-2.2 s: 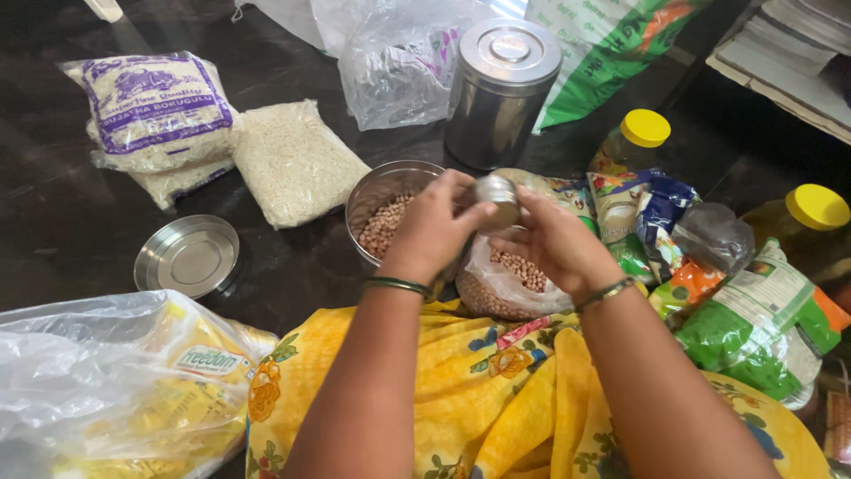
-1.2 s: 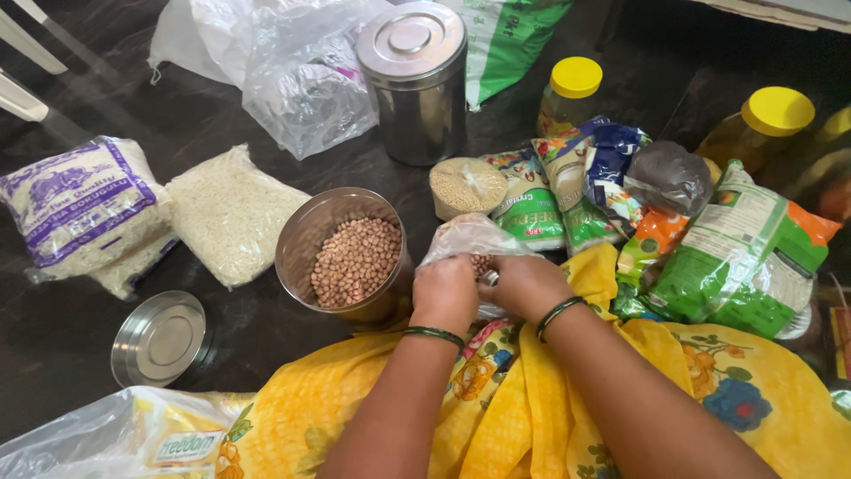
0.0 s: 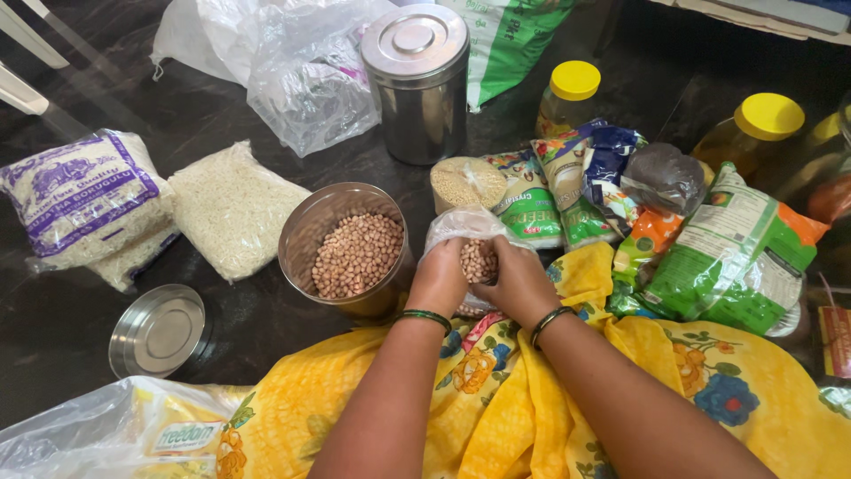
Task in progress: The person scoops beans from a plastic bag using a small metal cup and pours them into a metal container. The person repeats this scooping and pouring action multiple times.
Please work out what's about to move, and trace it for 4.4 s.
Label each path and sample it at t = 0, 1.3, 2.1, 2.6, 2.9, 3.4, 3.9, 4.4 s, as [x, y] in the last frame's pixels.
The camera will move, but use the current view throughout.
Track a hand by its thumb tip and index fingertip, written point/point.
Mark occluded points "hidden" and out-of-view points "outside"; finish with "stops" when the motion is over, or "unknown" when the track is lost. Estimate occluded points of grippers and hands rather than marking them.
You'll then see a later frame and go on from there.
small metal cup: [481, 266] [403, 256] [353, 255] [344, 244] [362, 226] [486, 258] [482, 265] [474, 254]
left hand: [458, 262]/[465, 243] [370, 251]/[388, 221] [335, 233]/[337, 228] [336, 232]/[329, 240] [353, 223]/[338, 205] [459, 256]/[457, 225] [468, 272]/[456, 243] [460, 249]/[461, 246]
right hand: [473, 287]/[489, 253] [401, 284]/[398, 230] [330, 231]/[342, 233] [341, 216]/[352, 231] [391, 209]/[385, 205] [485, 244]/[485, 234] [479, 288]/[477, 266] [457, 278]/[470, 262]

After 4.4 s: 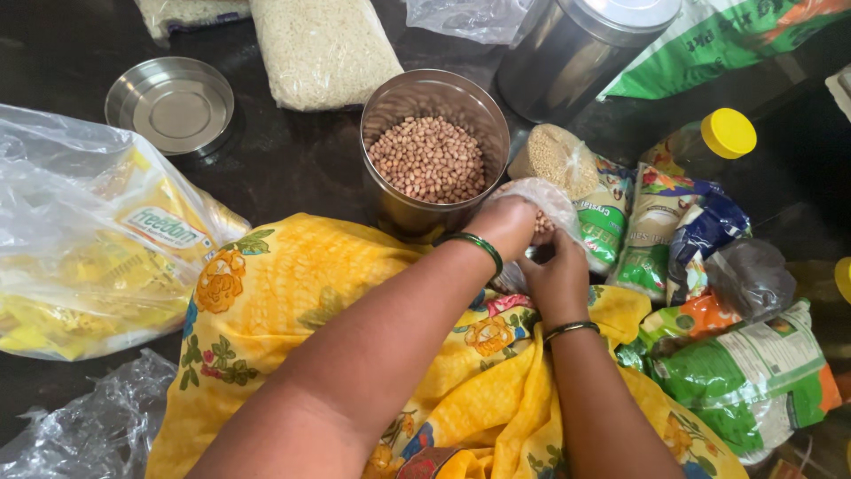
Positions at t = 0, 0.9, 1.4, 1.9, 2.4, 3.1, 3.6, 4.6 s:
small metal cup: [541, 239] [542, 252] [545, 244] [475, 166] [442, 161] [444, 147] [502, 144] [541, 253]
left hand: [527, 227]/[526, 224] [530, 224]/[544, 220] [556, 215]/[552, 202] [475, 126]/[475, 118] [453, 115]/[433, 126] [447, 129]/[417, 135] [503, 135]/[480, 117] [534, 235]/[535, 225]
right hand: [516, 251]/[537, 245] [523, 268]/[548, 226] [533, 259]/[555, 208] [467, 180]/[475, 126] [450, 137]/[448, 123] [471, 118]/[454, 129] [539, 139]/[512, 134] [523, 269]/[531, 244]

